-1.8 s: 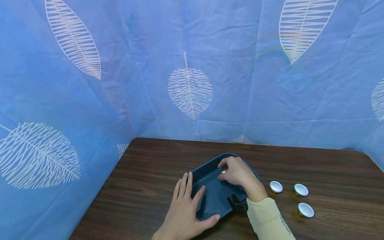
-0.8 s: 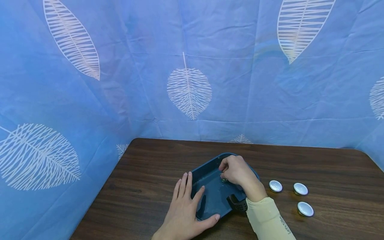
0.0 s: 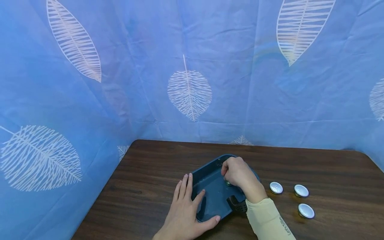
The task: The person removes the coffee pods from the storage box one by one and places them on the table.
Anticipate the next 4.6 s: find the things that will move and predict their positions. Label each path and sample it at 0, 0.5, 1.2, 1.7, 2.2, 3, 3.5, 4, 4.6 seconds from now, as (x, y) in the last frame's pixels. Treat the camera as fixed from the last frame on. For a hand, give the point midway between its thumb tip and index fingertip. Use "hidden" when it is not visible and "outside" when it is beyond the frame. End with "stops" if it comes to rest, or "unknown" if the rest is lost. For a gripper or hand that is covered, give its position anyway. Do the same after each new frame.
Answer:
green coffee pod with silver lid: (228, 183) hidden hidden hidden hidden hidden hidden (243, 172) (262, 177)
right hand: (229, 175) (225, 172) (225, 173) (229, 173) (230, 177) (231, 179) (237, 177) (248, 176) (267, 183)

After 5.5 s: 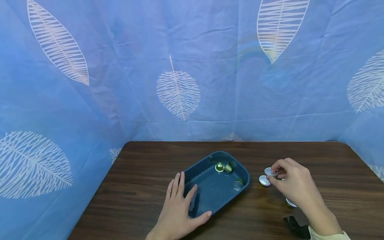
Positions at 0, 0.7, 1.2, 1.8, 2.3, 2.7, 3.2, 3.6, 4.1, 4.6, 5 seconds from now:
green coffee pod with silver lid: (270, 172) (262, 191) (266, 197) (270, 199) (268, 196) (269, 195) (265, 194) (264, 194) (262, 198) stops
right hand: (274, 176) (271, 196) (274, 201) (276, 205) (275, 205) (273, 200) (269, 198) (264, 196) (263, 198) (263, 194) (265, 197)

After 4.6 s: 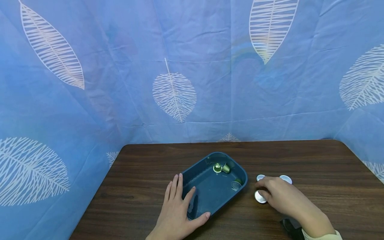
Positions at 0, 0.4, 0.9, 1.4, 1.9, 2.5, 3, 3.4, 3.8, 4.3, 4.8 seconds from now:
right hand: (260, 193) (262, 196) (265, 194) (265, 201) (266, 197) (233, 176) (218, 175) (216, 170) (220, 167) stops

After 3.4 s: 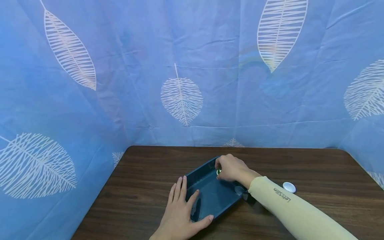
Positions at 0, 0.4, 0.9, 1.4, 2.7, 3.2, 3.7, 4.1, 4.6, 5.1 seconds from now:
green coffee pod with silver lid: (219, 173) (219, 173) (220, 176) (221, 178) hidden hidden (228, 186) (230, 190) (234, 187) (241, 186)
right hand: (220, 174) (224, 171) (225, 173) (226, 173) (224, 175) (223, 178) (225, 184) (228, 185) (235, 183) (241, 184)

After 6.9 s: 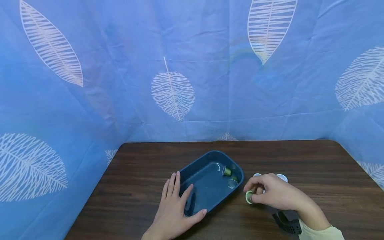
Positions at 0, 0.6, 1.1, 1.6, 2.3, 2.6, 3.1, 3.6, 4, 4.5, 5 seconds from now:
green coffee pod with silver lid: (250, 197) (259, 204) (267, 212) (271, 218) (272, 222) (268, 218) (268, 218) (267, 216) (261, 219) stops
right hand: (250, 195) (261, 205) (268, 213) (275, 222) (271, 226) (267, 222) (266, 224) (267, 219) (254, 214) (235, 202) (218, 185)

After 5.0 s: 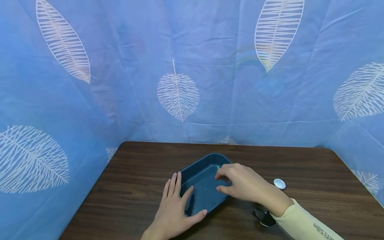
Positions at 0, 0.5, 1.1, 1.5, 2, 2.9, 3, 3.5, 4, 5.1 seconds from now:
right hand: (220, 187) (212, 177) (204, 167) (206, 167) (211, 176) (218, 171) (219, 171) (218, 170) (221, 174) (218, 175)

